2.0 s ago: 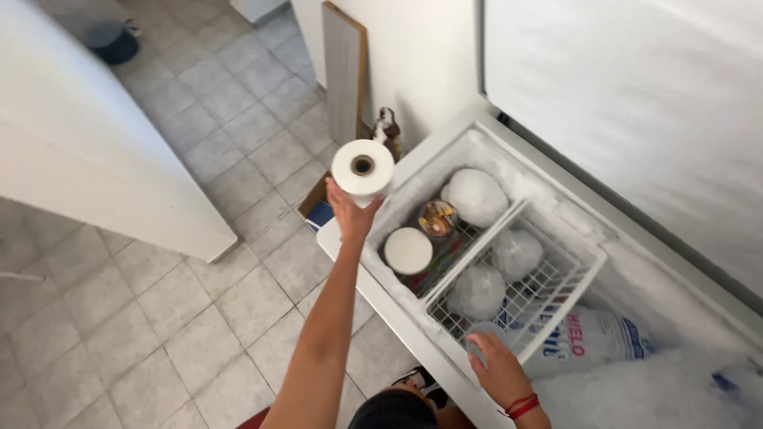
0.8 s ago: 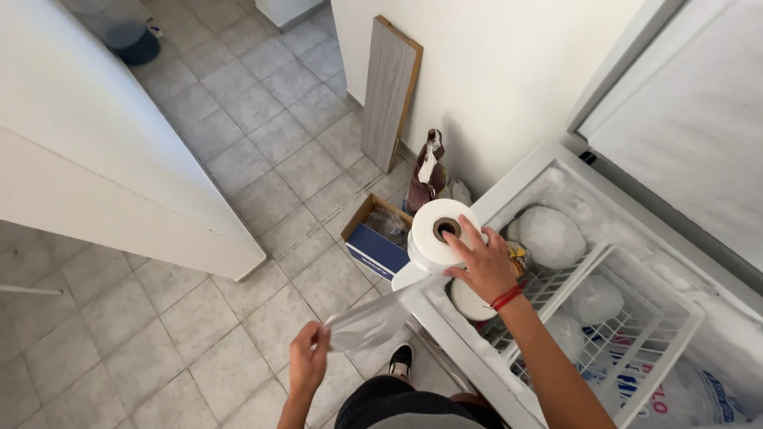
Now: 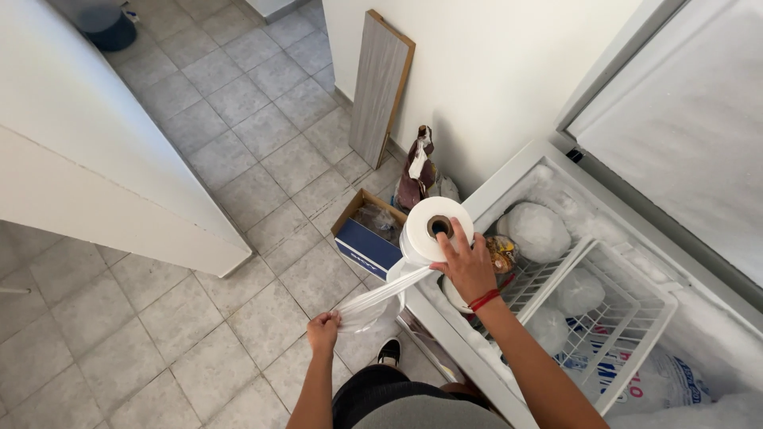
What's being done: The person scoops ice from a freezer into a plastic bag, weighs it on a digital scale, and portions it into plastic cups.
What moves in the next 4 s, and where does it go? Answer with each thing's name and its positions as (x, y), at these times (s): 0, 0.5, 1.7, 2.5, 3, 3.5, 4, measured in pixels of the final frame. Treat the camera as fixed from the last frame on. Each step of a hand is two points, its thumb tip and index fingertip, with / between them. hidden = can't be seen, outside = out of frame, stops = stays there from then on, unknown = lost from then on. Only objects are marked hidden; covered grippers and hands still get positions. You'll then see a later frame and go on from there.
white roll of plastic bags: (436, 234) (441, 219) (393, 209) stops
small clear plastic bag: (372, 307) (291, 373) outside outside outside (579, 394) (607, 363)
translucent plastic cup: hidden hidden (581, 395) (581, 395) (563, 385) (547, 376) (650, 393)
left hand: (336, 312)/(342, 318) (302, 362)/(297, 379) outside outside (611, 422)/(620, 416) (558, 393)/(553, 370) (575, 368)/(586, 351)
right hand: (432, 263)/(442, 236) (435, 247)/(446, 216) outside outside outside (556, 401)/(556, 395) (646, 423)/(648, 426)

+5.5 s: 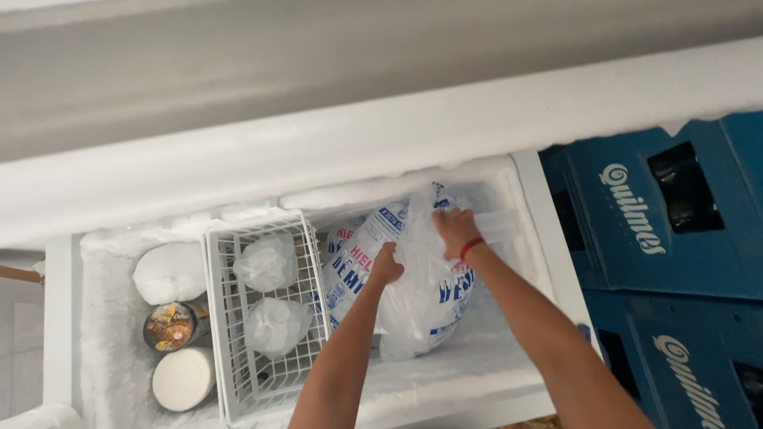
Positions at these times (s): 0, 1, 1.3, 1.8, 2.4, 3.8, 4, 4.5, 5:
small clear plastic bag: (403, 280) (407, 287) (407, 286) (397, 303) (422, 342) (409, 324) (408, 309) (407, 272) (415, 257)
translucent plastic cup: (483, 226) (443, 238) (447, 240) (474, 290) (496, 297) (490, 293) (472, 278) (484, 254) (490, 261)
left hand: (398, 269)/(393, 245) (405, 273)/(410, 222) (408, 264)/(420, 231) (369, 288)/(381, 290) (416, 341)/(419, 274) (395, 330)/(389, 274) (389, 316)/(386, 271) (420, 232)/(402, 239) (427, 209)/(418, 220)
right hand: (447, 257)/(436, 220) (428, 267)/(440, 221) (432, 266)/(443, 221) (459, 313)/(490, 265) (434, 324)/(431, 288) (469, 279)/(510, 263) (449, 290)/(488, 252) (463, 265)/(497, 238) (471, 281)/(503, 246)

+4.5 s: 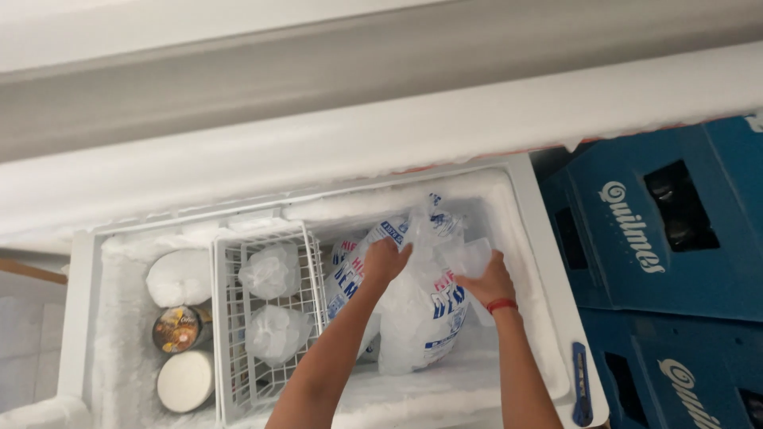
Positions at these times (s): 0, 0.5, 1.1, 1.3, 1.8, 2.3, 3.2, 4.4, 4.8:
small clear plastic bag: (399, 284) (409, 270) (411, 303) (404, 299) (406, 339) (399, 346) (399, 331) (387, 387) (384, 392)
translucent plastic cup: (473, 267) (478, 273) (469, 285) (460, 313) (453, 322) (442, 312) (438, 332) (450, 343) (450, 336)
large open printed bag of ice: (424, 298) (424, 295) (432, 304) (438, 316) (446, 327) (435, 325) (429, 320) stops
left hand: (412, 245)/(396, 252) (421, 223)/(413, 234) (417, 276)/(413, 292) (419, 305)/(414, 324) (420, 325)/(415, 343) (410, 309)/(410, 323) (401, 285)/(402, 291) (359, 395)/(384, 326) (364, 387)/(372, 320)
right hand: (452, 277)/(488, 252) (458, 293)/(492, 259) (451, 308)/(478, 265) (441, 337)/(480, 300) (461, 315)/(447, 290) (413, 328)/(447, 297) (431, 370)/(447, 306) (415, 375)/(392, 328) (409, 346)/(377, 331)

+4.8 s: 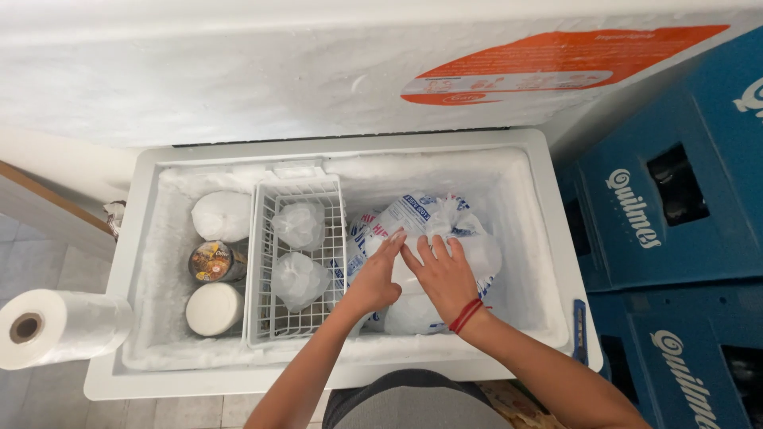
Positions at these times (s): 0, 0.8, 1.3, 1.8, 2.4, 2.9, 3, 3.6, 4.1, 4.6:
small clear plastic bag: (408, 293) (404, 282) (397, 281) (391, 269) (414, 248) (404, 254) (403, 255) (412, 259) (417, 286) (415, 280)
translucent plastic cup: (467, 257) (491, 294) (478, 246) (481, 275) (459, 247) (457, 239) (457, 242) (469, 277) (470, 270) (465, 289)
left hand: (391, 287)/(403, 234) (377, 293)/(383, 249) (376, 308)/(380, 256) (376, 271)/(384, 241) (434, 220)/(436, 208) (424, 244)/(438, 220) (432, 240)/(441, 231) (405, 237)/(431, 220) (411, 263)/(440, 257) (383, 261)/(391, 264)
right hand: (430, 268)/(405, 247) (482, 323)/(507, 277) (469, 257)/(470, 251) (449, 268)/(473, 247) (430, 242)/(460, 248) (430, 240)/(457, 241) (439, 246)/(453, 238) (470, 270)/(462, 275) (444, 288)/(479, 240) (447, 313)/(482, 266)

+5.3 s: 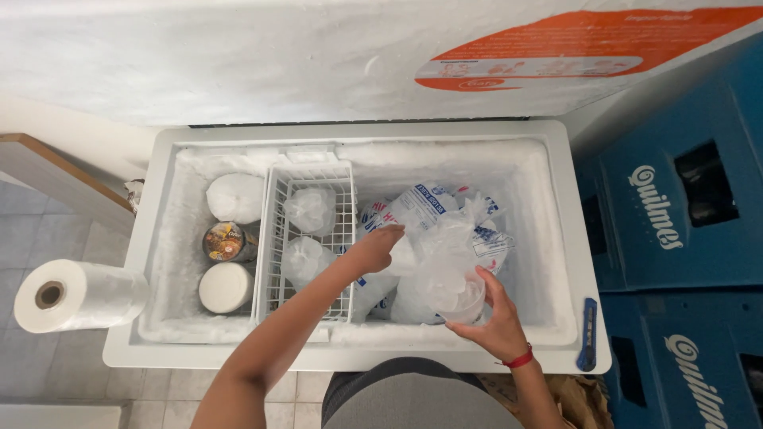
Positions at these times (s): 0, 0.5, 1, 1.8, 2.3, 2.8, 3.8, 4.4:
small clear plastic bag: (417, 268) (412, 271) (388, 306) (391, 300) (405, 311) (424, 309) stops
translucent plastic cup: (459, 296) (434, 275) (395, 316) (417, 321) (422, 341) (449, 335) (479, 334) (472, 331)
left hand: (378, 251)/(403, 231) (385, 282)/(411, 241) (383, 274)/(419, 248) (339, 253)/(346, 262) (375, 301)/(399, 267) (387, 308)/(408, 265) (399, 331)/(407, 288) (393, 327)/(396, 276)
right hand: (450, 326)/(478, 269) (432, 312)/(446, 247) (415, 349)/(389, 276) (421, 358)/(419, 284) (424, 377)/(429, 301) (450, 367)/(441, 294) (465, 335)/(440, 306) (482, 356)/(443, 302)

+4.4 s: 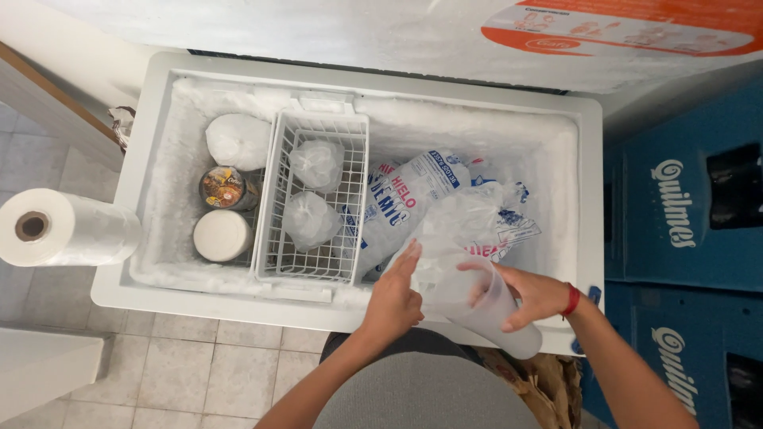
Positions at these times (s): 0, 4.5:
small clear plastic bag: (439, 280) outside
translucent plastic cup: (491, 309) outside
left hand: (410, 297)/(418, 246) outside
right hand: (501, 334)/(462, 276) outside

